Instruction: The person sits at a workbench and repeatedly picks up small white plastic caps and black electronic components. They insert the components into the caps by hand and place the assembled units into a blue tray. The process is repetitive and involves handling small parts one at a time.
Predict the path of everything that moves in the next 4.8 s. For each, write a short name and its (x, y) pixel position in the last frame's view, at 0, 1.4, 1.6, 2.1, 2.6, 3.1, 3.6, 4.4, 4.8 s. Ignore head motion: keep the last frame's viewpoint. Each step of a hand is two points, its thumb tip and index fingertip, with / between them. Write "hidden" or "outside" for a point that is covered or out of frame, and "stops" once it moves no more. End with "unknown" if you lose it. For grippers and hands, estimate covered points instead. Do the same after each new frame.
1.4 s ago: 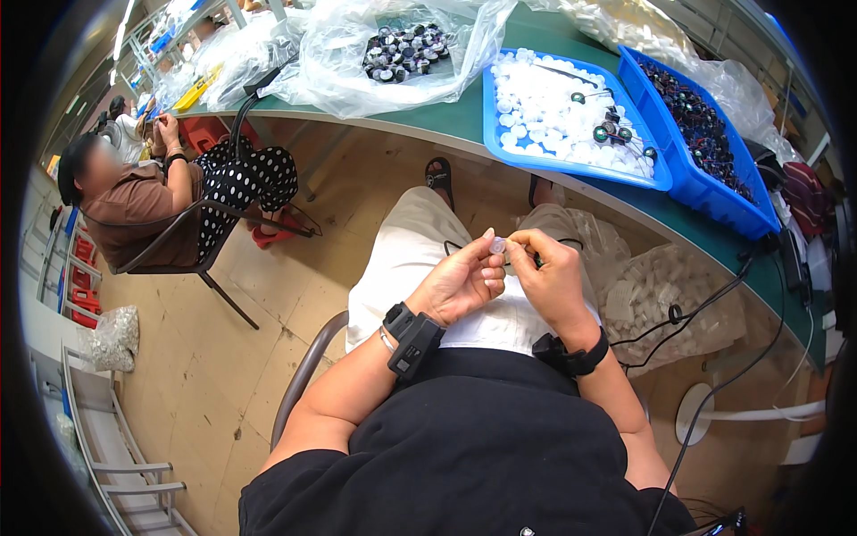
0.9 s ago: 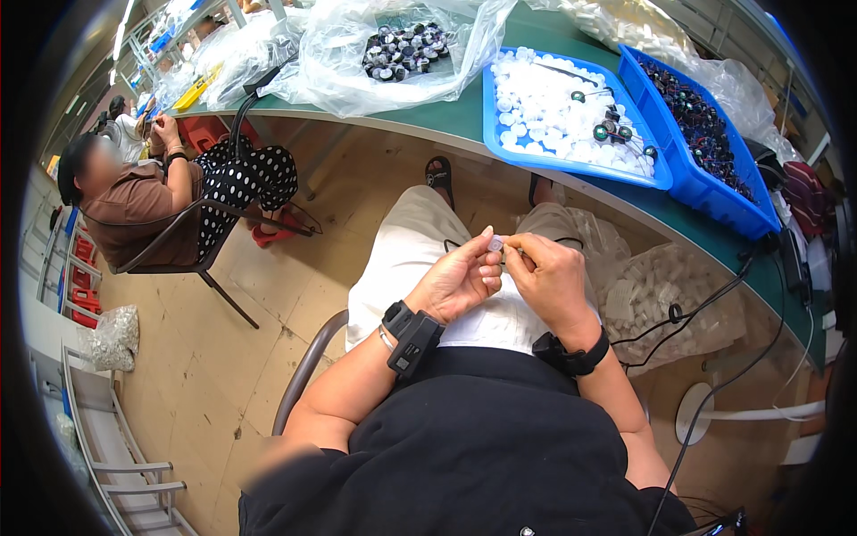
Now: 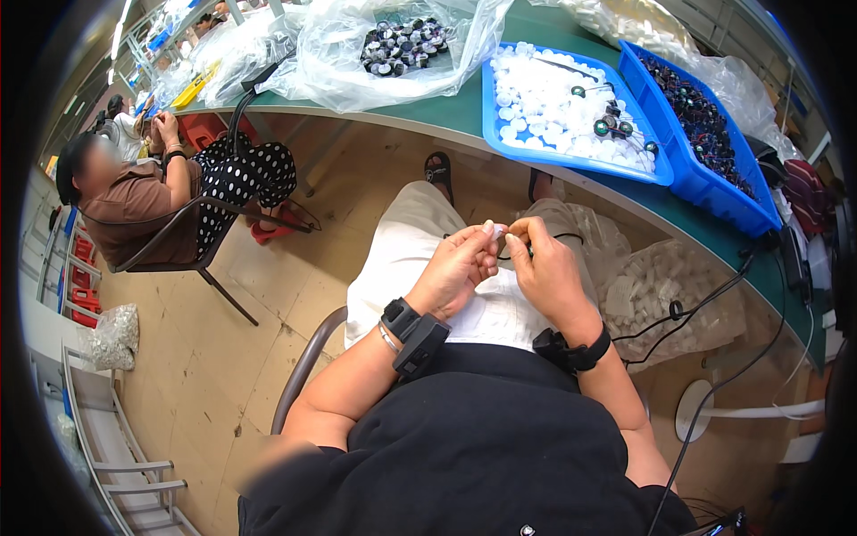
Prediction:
white plastic cap: (498, 230) (497, 240) (497, 240) (499, 236) (503, 242) (509, 240) (516, 238) (524, 232) (524, 232)
black wired electronic component: hidden (525, 254) (525, 253) (524, 248) (521, 243) (519, 245) (518, 246) (514, 233) (515, 233)
left hand: (490, 225)/(503, 234) (485, 223)/(498, 239) (485, 224)/(501, 238) (493, 230)/(504, 236) (511, 249)/(513, 235) (512, 255)/(507, 226) (507, 239)/(517, 239) (519, 240)/(518, 229) (517, 243)/(518, 226)
right hand: (514, 238)/(518, 236) (510, 245)/(518, 243) (510, 245)/(518, 244) (512, 242)/(513, 239) (513, 246)/(515, 233) (510, 239)/(510, 238) (523, 228)/(528, 229) (529, 220)/(524, 224) (528, 222)/(518, 233)

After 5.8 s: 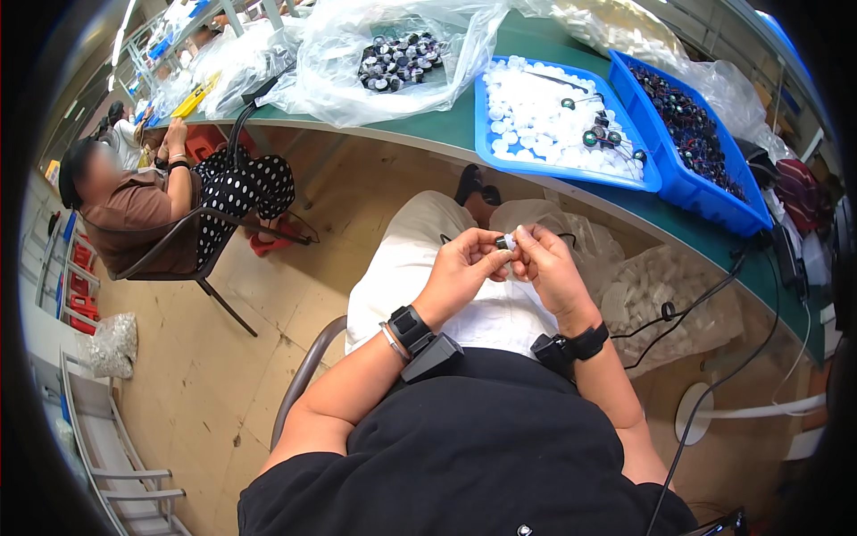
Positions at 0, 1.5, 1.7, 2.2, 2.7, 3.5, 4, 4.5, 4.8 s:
left hand: (506, 251)/(505, 241) (504, 253)/(503, 247) (504, 250)/(504, 241) (504, 250)/(506, 239) (503, 252)/(503, 243) (503, 257)/(503, 247) (490, 236)/(504, 246) stops
right hand: (519, 232)/(515, 241) (511, 238)/(511, 242) (516, 235)/(511, 236) (521, 233)/(515, 240) (514, 235)/(512, 244) (514, 240)/(513, 244) (510, 244)/(504, 227) (499, 260)/(506, 247) (492, 260)/(504, 246)

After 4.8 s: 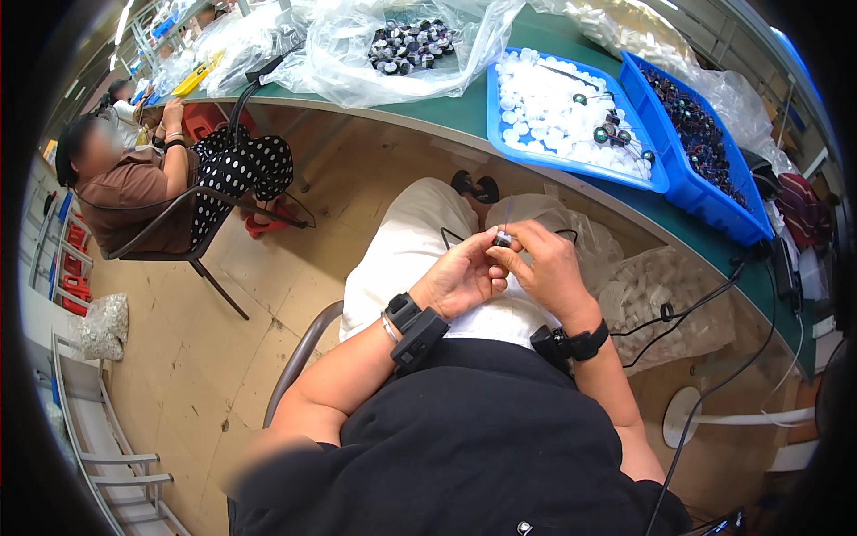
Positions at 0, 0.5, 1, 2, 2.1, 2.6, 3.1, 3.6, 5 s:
white plastic cap: (502, 236) (500, 236) (505, 233) (516, 225) (523, 221) hidden hidden hidden hidden
black wired electronic component: (502, 243) (500, 242) (504, 248) (517, 231) hidden hidden hidden hidden hidden
left hand: (491, 226)/(506, 242) (491, 225)/(505, 240) (495, 232)/(512, 239) (518, 233)/(526, 234) (524, 226)/(531, 235) (448, 13)/(452, 22) (544, 126)/(544, 108) (539, 132)/(542, 119) (496, 176)/(516, 175)
right hand: (496, 251)/(509, 237) (496, 252)/(508, 235) (500, 254)/(506, 234) (514, 239)/(516, 213) (522, 235)/(524, 208) (604, 131)/(612, 123) (607, 117)/(607, 107) (622, 122)/(600, 129) (553, 212)/(550, 214)

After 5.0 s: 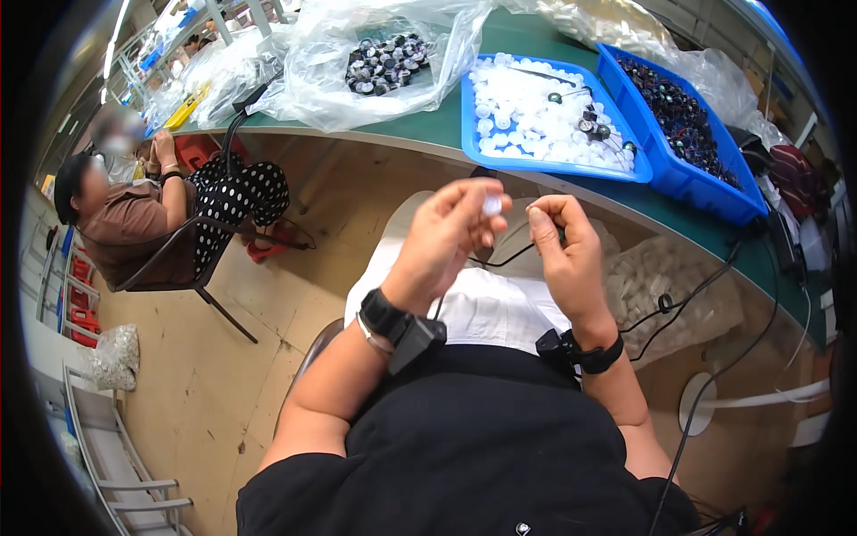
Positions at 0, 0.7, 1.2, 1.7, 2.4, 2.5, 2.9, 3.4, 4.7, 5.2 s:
white plastic cap: (491, 205) (477, 235) (482, 240) (482, 241) (485, 240) (484, 241) (483, 242) (489, 243) hidden (499, 247)
black wired electronic component: hidden hidden hidden (526, 263) (518, 255) (516, 252) (516, 252) (515, 255) hidden (494, 250)
left hand: (476, 186)/(497, 182) (462, 221)/(488, 222) (468, 227)/(490, 227) (468, 229)/(491, 230) (479, 233)/(496, 230) (474, 230)/(494, 229) (469, 227)/(493, 231) (477, 233)/(499, 235) (490, 259)/(482, 243) (503, 261)/(499, 236)
right hand: (536, 215)/(533, 217) (503, 246)/(510, 247) (504, 248)/(510, 249) (502, 250)/(507, 250) (501, 245)/(505, 244) (501, 245)/(506, 243) (499, 248)/(505, 246) (499, 246)/(505, 246) (492, 244)/(497, 242) (507, 230)/(509, 235)

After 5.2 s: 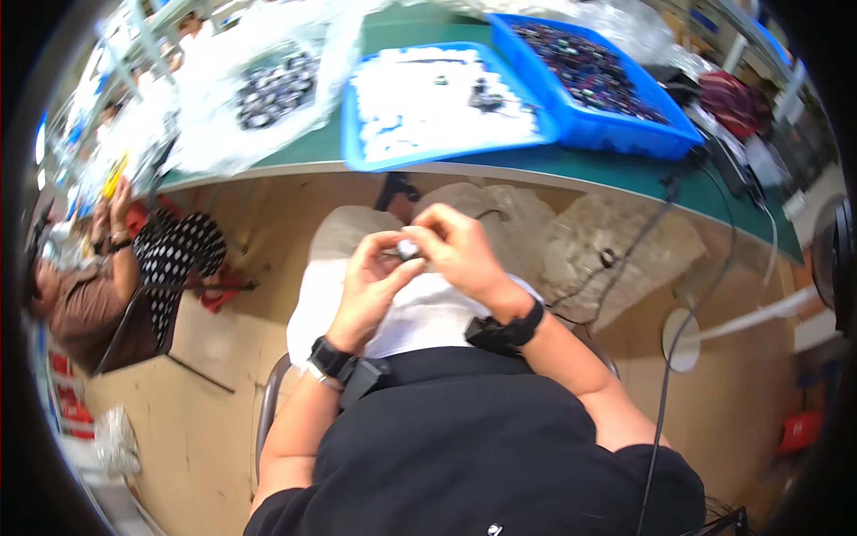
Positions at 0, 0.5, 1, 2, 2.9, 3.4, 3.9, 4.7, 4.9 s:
white plastic cap: hidden hidden hidden hidden hidden hidden hidden (376, 106) (389, 188)
left hand: (416, 261)/(408, 237) (410, 250)/(412, 244) (409, 252)/(416, 243) (415, 256)/(411, 240) (384, 237)/(413, 241) (322, 99)/(331, 100) (392, 121)/(393, 110) (372, 104)/(377, 100) (383, 178)/(395, 170)
right hand: (412, 229)/(417, 233) (413, 228)/(416, 231) (412, 232)/(413, 234) (417, 230)/(419, 238) (402, 259)/(402, 241) (459, 135)/(464, 108) (488, 98)/(490, 96) (480, 75)/(477, 73) (448, 122)/(445, 126)

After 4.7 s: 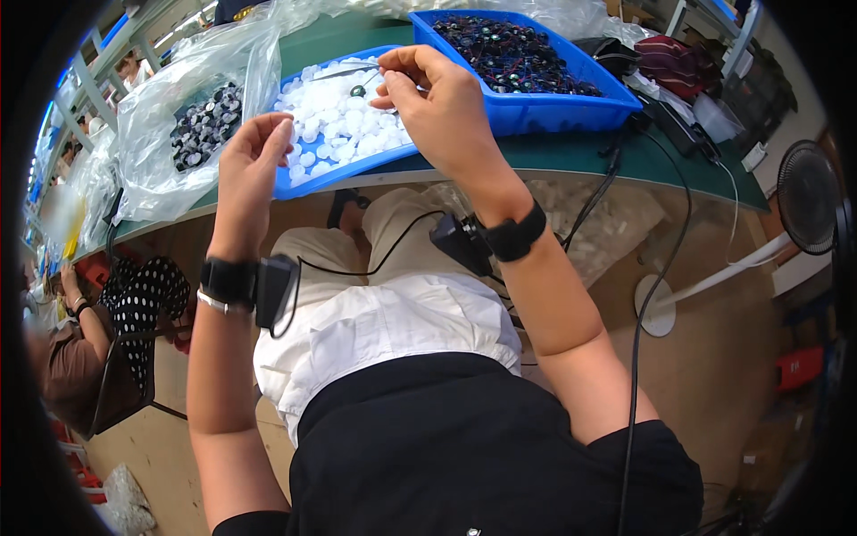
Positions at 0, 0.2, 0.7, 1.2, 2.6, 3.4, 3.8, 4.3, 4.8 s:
white plastic cap: (292, 131) (312, 213) (338, 253) (325, 261) (323, 272) (327, 271) (331, 269) (330, 270) (323, 251)
black wired electronic component: hidden hidden (372, 246) (370, 267) (371, 273) (369, 274) (370, 274) (371, 272) hidden
left hand: (287, 130)/(293, 124) (303, 205)/(315, 193) (321, 252)/(338, 237) (308, 263)/(326, 245) (298, 255)/(334, 265) (303, 257)/(341, 255) (308, 257)/(342, 253) (308, 257)/(340, 256) (303, 240)/(334, 235)
right hand: (385, 81)/(383, 79) (355, 137)/(354, 140) (347, 243)/(352, 238) (343, 263)/(348, 262) (345, 272)/(349, 270) (346, 274)/(352, 271) (345, 273)/(351, 271) (344, 268)/(347, 265) (350, 49)/(356, 46)

